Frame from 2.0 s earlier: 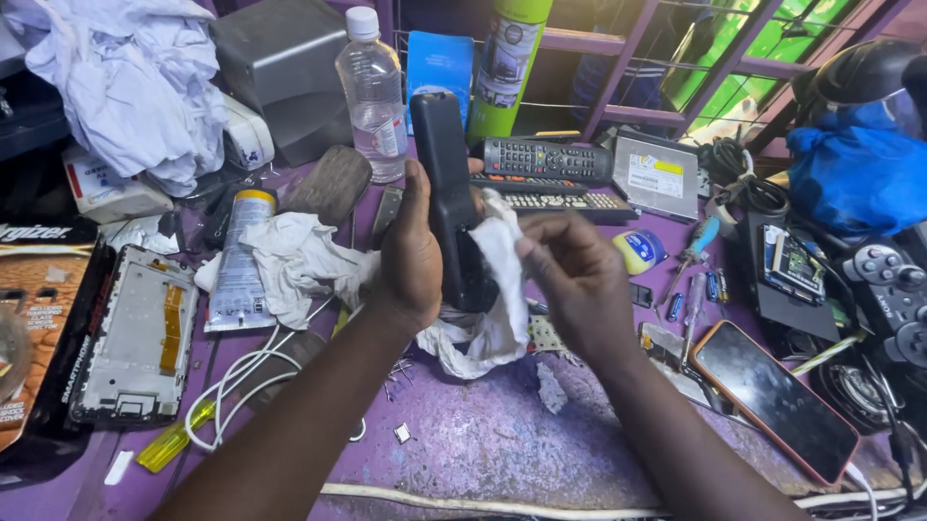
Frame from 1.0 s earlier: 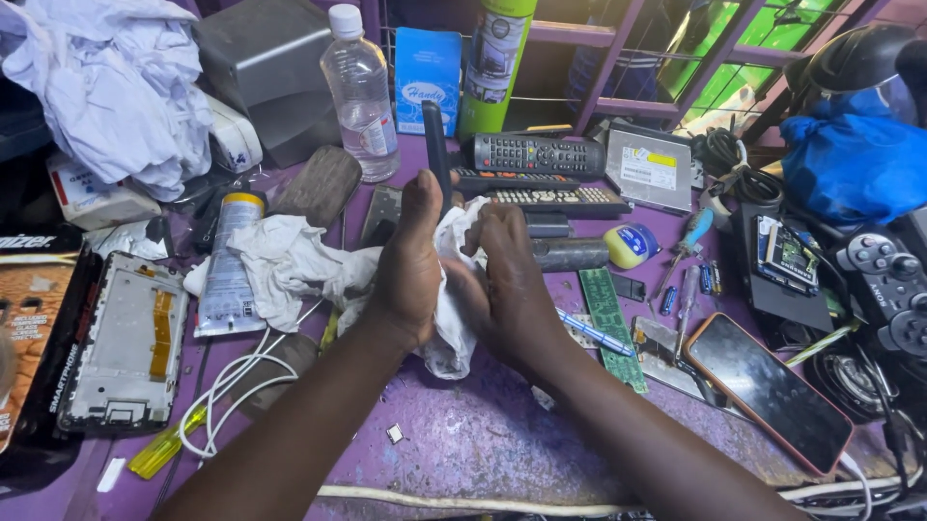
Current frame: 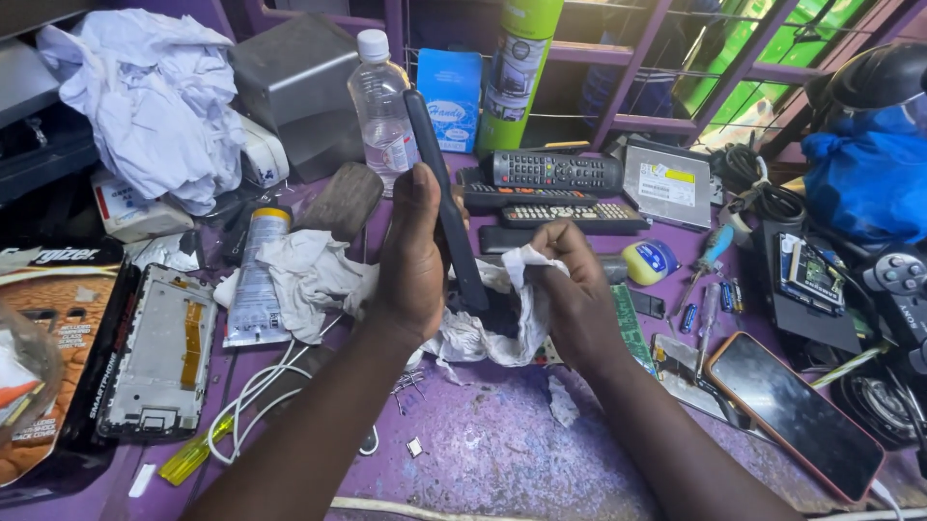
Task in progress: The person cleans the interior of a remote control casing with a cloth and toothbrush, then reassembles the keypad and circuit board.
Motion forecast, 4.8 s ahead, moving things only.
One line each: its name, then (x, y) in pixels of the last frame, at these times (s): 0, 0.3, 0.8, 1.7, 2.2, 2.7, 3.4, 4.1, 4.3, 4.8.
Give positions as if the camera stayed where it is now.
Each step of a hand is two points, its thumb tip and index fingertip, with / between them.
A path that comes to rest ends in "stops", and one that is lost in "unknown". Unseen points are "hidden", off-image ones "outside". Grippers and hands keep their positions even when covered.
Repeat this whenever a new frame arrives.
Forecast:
black remote back casing: (446, 203) (447, 180) (456, 184) (453, 182) (468, 223) (447, 217) (445, 212) (460, 217) (473, 226) (460, 225)
stained white cloth: (510, 316) (495, 333) (474, 344) (472, 348) (511, 324) (510, 322) (495, 333) (479, 338) (483, 341) (507, 338)
left hand: (418, 171)/(444, 184) (451, 180)/(448, 182) (470, 190)/(462, 197) (467, 191)/(458, 202) (455, 186)/(471, 198) (412, 174)/(487, 160) (407, 197)/(484, 171) (425, 207)/(474, 214) (441, 204)/(490, 222) (421, 203)/(501, 197)
right hand: (527, 272)/(538, 261) (496, 294)/(496, 278) (477, 287)/(467, 311) (466, 307)/(463, 309) (537, 236)/(489, 287) (528, 253)/(513, 261) (516, 301)/(521, 291) (471, 306)/(463, 299) (478, 308)/(464, 303) (500, 311)/(505, 297)

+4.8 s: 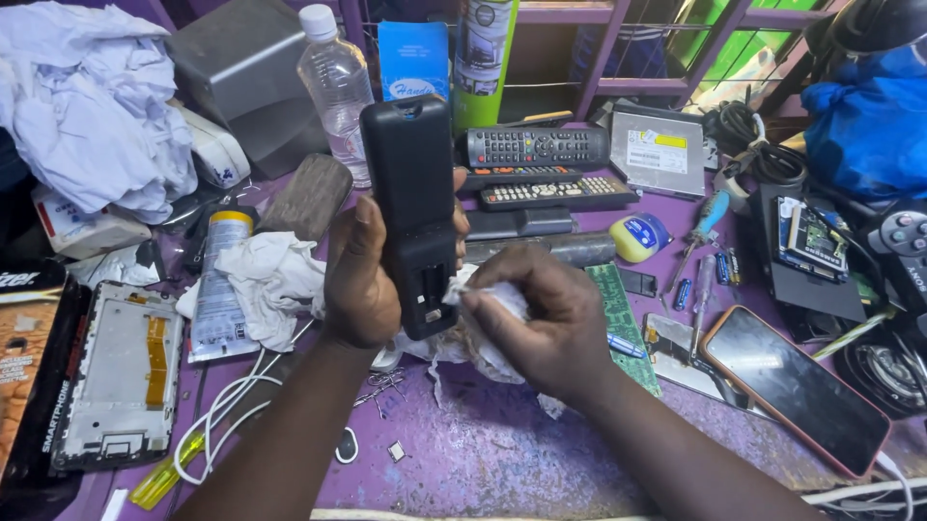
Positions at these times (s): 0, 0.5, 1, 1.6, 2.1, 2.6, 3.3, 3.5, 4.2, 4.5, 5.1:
black remote back casing: (416, 217) (431, 224) (453, 245) (476, 266) (498, 281) (499, 261) (489, 256) (484, 255) (467, 240) (459, 242) (469, 244)
stained white cloth: (481, 333) (483, 337) (500, 300) (516, 303) (532, 298) (549, 281) (528, 289) (518, 299) (522, 270) (518, 270) (507, 272)
left hand: (367, 196)/(462, 181) (382, 180)/(452, 182) (417, 191)/(476, 190) (452, 195)/(498, 242) (543, 289)/(544, 248) (519, 283)/(532, 264) (515, 282)/(523, 269) (497, 279)/(508, 255) (473, 265)/(489, 226) (469, 272)/(491, 242) (455, 271)/(491, 226)
right hand: (472, 305)/(477, 289) (456, 306)/(447, 298) (475, 271)/(482, 259) (508, 246)/(513, 249) (531, 234)/(534, 222) (594, 198)/(598, 192) (549, 217)/(550, 209) (543, 225)/(534, 216) (544, 216)/(555, 202) (538, 229)/(544, 215) (516, 245)/(522, 226)

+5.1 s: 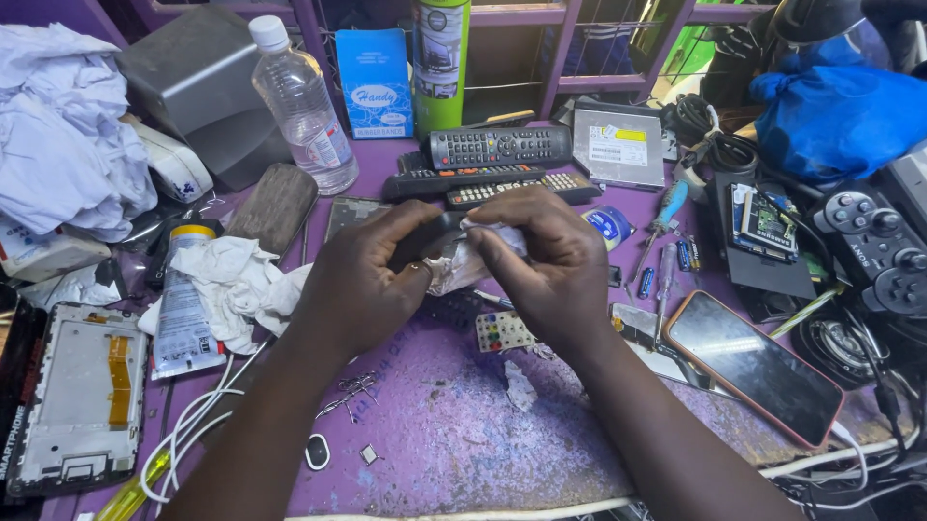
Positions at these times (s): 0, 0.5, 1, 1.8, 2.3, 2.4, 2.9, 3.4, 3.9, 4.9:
black remote back casing: (427, 237) (437, 242) (443, 242) (431, 234) (430, 238) (430, 239) (437, 240) (441, 251) (446, 232) (442, 238)
stained white cloth: (463, 262) (467, 258) (472, 262) (481, 248) (470, 258) (467, 261) (470, 267) (464, 271) (486, 255) (466, 224)
left hand: (415, 265)/(449, 219) (426, 267)/(460, 223) (429, 266)/(460, 226) (424, 263)/(447, 241) (426, 265)/(453, 245) (423, 266)/(449, 246) (426, 266)/(455, 241) (429, 269)/(452, 248) (432, 263)/(458, 244) (462, 263)/(447, 200)
right hand: (471, 234)/(475, 216) (479, 236)/(485, 200) (475, 232)/(483, 224) (511, 202)/(511, 202) (483, 226)/(484, 209) (478, 229)/(479, 212) (474, 231)/(477, 226) (483, 236)/(483, 234) (506, 199)/(506, 199) (509, 205)/(493, 196)

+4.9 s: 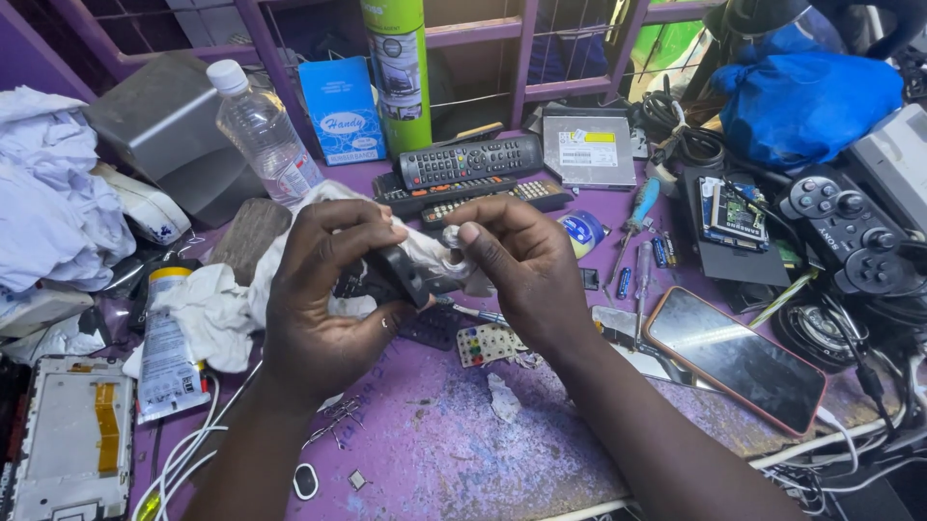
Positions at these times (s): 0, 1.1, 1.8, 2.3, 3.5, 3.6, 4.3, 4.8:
black remote back casing: (397, 271) (386, 266) (325, 262) (297, 247) (126, 308) (47, 337) (312, 477) (408, 460)
stained white cloth: (423, 253) (255, 258) (390, 186) (375, 195) (320, 204) (286, 212) (212, 366) (212, 366)
black perforated remote faceplate: (433, 327) (433, 327) (433, 327) (433, 327) (433, 327) (433, 327) (450, 283) (461, 254)
left hand: (422, 292)/(396, 235) (412, 285)/(406, 219) (384, 280)/(356, 243) (267, 274)/(251, 177) (76, 198)/(190, 143) outside/(122, 151) (415, 308)/(408, 270) (448, 347)/(413, 298)
right hand: (462, 232)/(449, 223) (427, 262)/(426, 258) (443, 237)/(446, 247) (452, 222)/(454, 233) (416, 205)/(449, 221) (357, 191)/(374, 201) (431, 310)/(446, 291) (541, 270)/(528, 263)

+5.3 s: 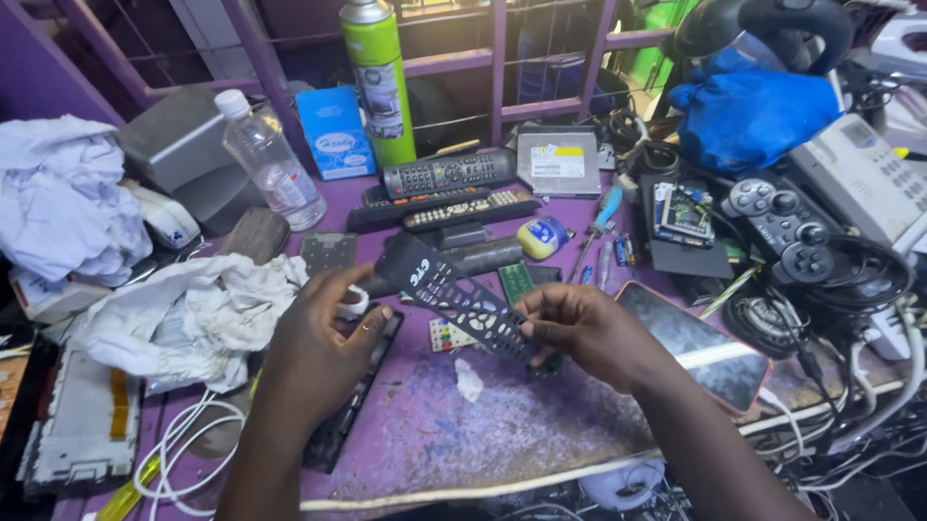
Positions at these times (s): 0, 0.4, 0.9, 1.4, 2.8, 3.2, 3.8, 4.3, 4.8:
black remote back casing: (359, 388) (325, 378) stops
black perforated remote faceplate: (463, 304) (452, 324) (447, 342) (459, 358) (470, 357) (480, 369) (454, 356) (447, 346) (540, 401)
blue and white toothbrush: (445, 296) (445, 296) (445, 296) (445, 296) (445, 296) (445, 296) (445, 296) (445, 296) (677, 408)
left hand: (388, 312)/(372, 269) (376, 329)/(378, 271) (386, 360)/(384, 307) (363, 420)/(374, 421) (402, 424)/(405, 391) (404, 436)/(411, 410) (406, 452)/(418, 422) (394, 424)/(436, 393) (456, 445)/(502, 427)
right hand: (524, 331)/(513, 322) (520, 350)/(515, 350) (514, 357)/(508, 349) (531, 343)/(530, 340) (536, 348)/(534, 343) (563, 354)/(561, 347) (521, 287)/(527, 253) (496, 285)/(485, 268) (694, 459)/(681, 423)

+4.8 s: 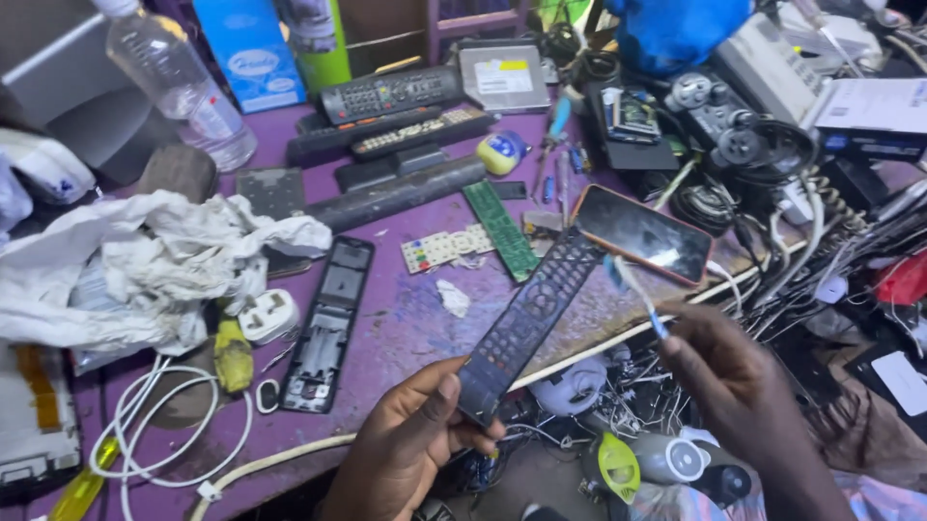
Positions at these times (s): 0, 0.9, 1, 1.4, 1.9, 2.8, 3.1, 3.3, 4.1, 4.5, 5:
black perforated remote faceplate: (529, 323) (334, 349) (333, 352) (331, 349) (370, 335) (376, 334) (369, 331) (394, 345) (392, 352) (375, 368) (377, 369)
blue and white toothbrush: (649, 308) (501, 282) (470, 245) (445, 238) stops
small white cloth scrap: (452, 298) (452, 298) (452, 298) (426, 282) (447, 265) (387, 220) (386, 217) (445, 216) (419, 334) (364, 354) (352, 354)
left hand: (453, 381)/(488, 358) (298, 467)/(325, 423) (297, 471)/(325, 421) (296, 465)/(327, 422) (327, 429)/(357, 389) (334, 427)/(365, 390) (327, 428)/(356, 385) (344, 422)/(380, 388) (381, 415)/(331, 346) (366, 420)/(314, 352) (370, 414)/(323, 355)
right hand: (667, 350)/(651, 322) (524, 304)/(497, 276) (502, 263)/(472, 231) (426, 293)/(445, 281) (451, 282)/(457, 271) (414, 252)/(421, 242) (432, 233)/(434, 242) (465, 209)/(480, 215) (427, 338)/(430, 331) (389, 357)/(382, 351) (386, 354)/(377, 351)

